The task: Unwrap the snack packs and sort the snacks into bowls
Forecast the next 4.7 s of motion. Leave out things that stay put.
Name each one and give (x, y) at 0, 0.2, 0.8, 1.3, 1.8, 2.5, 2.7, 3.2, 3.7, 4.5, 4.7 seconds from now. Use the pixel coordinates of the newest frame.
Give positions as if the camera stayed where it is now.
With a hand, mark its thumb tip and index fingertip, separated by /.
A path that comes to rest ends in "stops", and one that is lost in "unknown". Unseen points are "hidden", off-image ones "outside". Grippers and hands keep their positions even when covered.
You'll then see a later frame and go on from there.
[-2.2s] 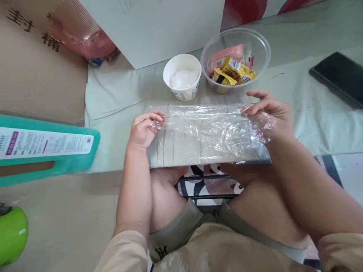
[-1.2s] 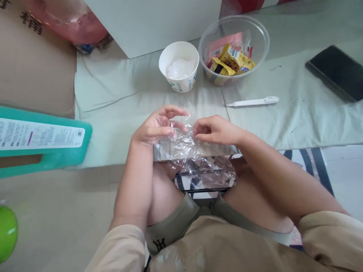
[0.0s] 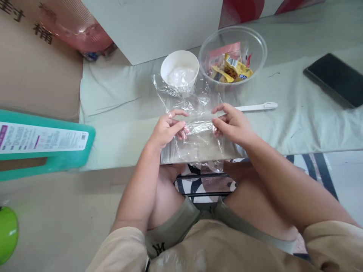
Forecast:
clear plastic wrap sheet: (197, 123) (197, 125) (201, 133) (197, 126) (208, 122) (199, 113) (200, 116) (200, 122) (201, 122) (200, 108) (194, 111)
left hand: (189, 125)/(188, 117) (183, 122)/(182, 115) (170, 100)/(179, 123) (181, 123)/(177, 115) (192, 124)/(191, 114) (186, 121)/(187, 115) (186, 118)/(187, 117) (183, 116)/(184, 108) (183, 120)/(181, 119) (197, 113)/(199, 116) (194, 117)/(191, 111)
right hand: (208, 122)/(211, 116) (210, 118)/(207, 111) (225, 106)/(220, 118) (209, 123)/(219, 91) (217, 112)/(223, 107) (209, 125)/(217, 125) (211, 121)/(212, 123) (213, 125)/(204, 114) (215, 122)/(217, 114) (198, 143)/(200, 139) (205, 125)/(210, 115)

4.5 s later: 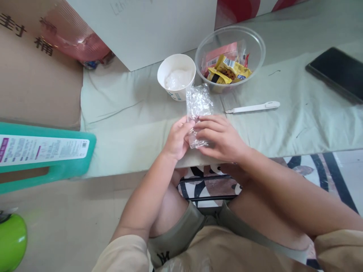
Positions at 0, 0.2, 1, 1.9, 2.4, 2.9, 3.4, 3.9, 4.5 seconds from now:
clear plastic wrap sheet: (199, 112) (193, 115) (205, 135) (183, 62) hidden hidden hidden hidden hidden
pink translucent bowl: (75, 36) (75, 36) (75, 36) (75, 36) (75, 36) (75, 36) (75, 36) (75, 36) (66, 41)
left hand: (196, 117)/(198, 119) (193, 121)/(190, 115) (190, 118)/(195, 127) (175, 80)/(177, 72) (186, 89)/(187, 92) (184, 86)/(189, 83) (151, 110)/(150, 114) (122, 112)/(119, 115) (123, 109)/(120, 112)
right hand: (198, 148)/(200, 144) (204, 128)/(209, 118) (215, 123)/(211, 132) (211, 119)/(209, 114) (210, 119)/(205, 114) (208, 120)/(202, 115) (199, 130)/(197, 127) (93, 97)/(87, 93) (83, 67)/(86, 72)

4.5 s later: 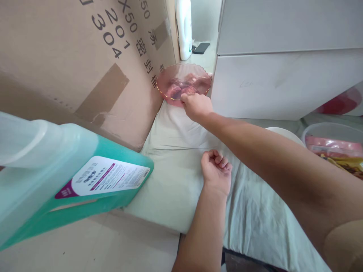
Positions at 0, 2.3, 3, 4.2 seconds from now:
pink translucent bowl: (184, 83) (172, 119) stops
brown cocoa snack pack: hidden hidden (249, 146) (272, 174)
orange and blue cookie pack: hidden (170, 85) (243, 195) (292, 213)
left hand: (216, 153)/(215, 156) (224, 151)/(226, 154) (205, 143)/(204, 153) (284, 176)/(302, 189)
right hand: (187, 103)/(182, 105) (173, 95)/(178, 83) (247, 199)/(240, 167) (292, 212)/(287, 174)

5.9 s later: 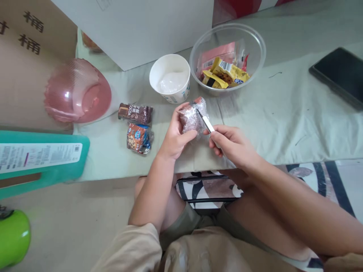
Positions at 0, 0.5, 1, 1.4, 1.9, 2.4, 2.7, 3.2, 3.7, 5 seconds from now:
clear plastic wrap sheet: (193, 118) (164, 105) (188, 122) (189, 129) (188, 130) (204, 131) (205, 132) (200, 131) (208, 131) (195, 135)
white utility knife: (210, 127) (208, 136) (243, 108) (251, 112) stops
red-brown cookie packet: (193, 118) (166, 107) (190, 124) (193, 131) (201, 137) (210, 134) (209, 135) (201, 133) (205, 135) (204, 136)
red-brown cookie packet: hidden hidden hidden hidden hidden (208, 122) (208, 123) (201, 124) (205, 123) (200, 127)
left hand: (198, 134)/(188, 106) (170, 114)/(167, 93) (190, 129)/(176, 113) (179, 122)/(178, 120) (176, 125)/(169, 119) (167, 129)/(166, 127) (184, 135)/(184, 128) (160, 129)/(168, 124) (161, 146)/(172, 124) (165, 120)/(155, 109)
right hand: (206, 135)/(206, 139) (204, 141)/(204, 148) (241, 113)/(237, 104) (221, 125)/(213, 118) (217, 132)/(210, 137) (254, 114)/(242, 115) (243, 138)/(228, 124) (240, 125)/(234, 127) (261, 107)/(253, 109) (205, 140)/(199, 127)

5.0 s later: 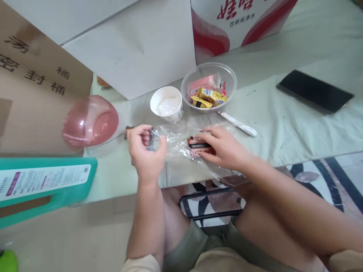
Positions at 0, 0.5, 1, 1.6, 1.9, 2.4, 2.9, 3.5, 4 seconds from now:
clear plastic wrap sheet: (190, 147) (202, 150) stops
red-brown cookie packet: (200, 147) (196, 154) (198, 155) (212, 133) (214, 44) (224, 59) (230, 68) (228, 81) (228, 81)
red-brown cookie packet: (196, 141) (197, 141) (198, 142) (208, 127) (216, 58) (205, 71) stops
left hand: (165, 137)/(156, 129) (181, 173)/(188, 166) (186, 152)/(190, 154) unknown
right hand: (201, 151)/(195, 140) (199, 158)/(193, 144) (203, 159)/(196, 153) (211, 139)/(212, 133) (208, 70)/(217, 52) unknown

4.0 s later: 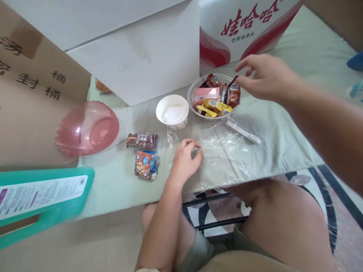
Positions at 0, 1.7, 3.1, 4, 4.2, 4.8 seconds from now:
clear plastic wrap sheet: (216, 156) (213, 153) (216, 153) (208, 156) (206, 164) (211, 184)
left hand: (198, 151)/(201, 150) (182, 164)/(175, 163) (184, 152)/(185, 151) (182, 156)/(174, 143) (185, 163)/(180, 144) (188, 175)/(191, 154)

